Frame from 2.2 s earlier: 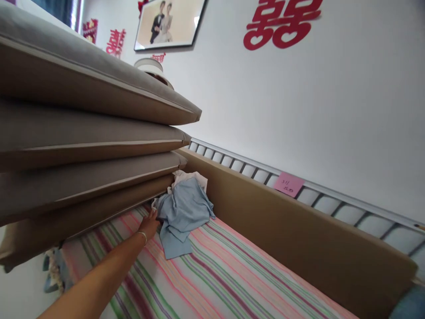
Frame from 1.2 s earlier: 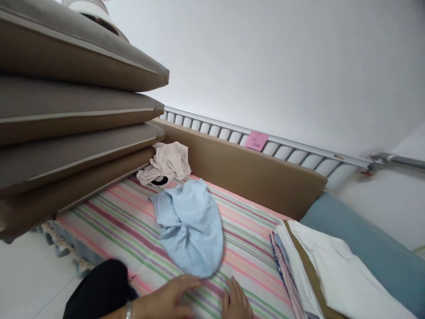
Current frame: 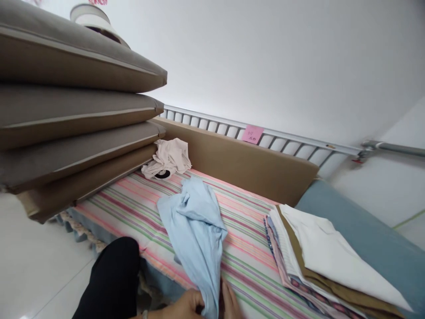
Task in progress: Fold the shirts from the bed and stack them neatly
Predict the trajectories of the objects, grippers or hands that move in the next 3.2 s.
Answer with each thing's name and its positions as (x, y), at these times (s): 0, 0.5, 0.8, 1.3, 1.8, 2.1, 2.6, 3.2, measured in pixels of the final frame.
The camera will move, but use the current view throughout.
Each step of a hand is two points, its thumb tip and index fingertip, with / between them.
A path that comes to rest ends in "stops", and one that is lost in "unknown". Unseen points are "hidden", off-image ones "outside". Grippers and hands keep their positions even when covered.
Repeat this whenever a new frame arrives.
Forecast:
light blue shirt: (196, 235) (198, 242) (200, 247) (175, 226) (168, 219) (176, 251) (179, 249) (165, 225)

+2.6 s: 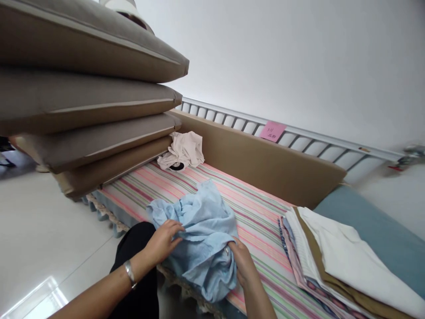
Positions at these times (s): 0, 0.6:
light blue shirt: (199, 237) (186, 214)
left hand: (182, 239)/(188, 232) (154, 184)/(153, 187)
right hand: (226, 237)/(222, 234) (211, 209)/(210, 200)

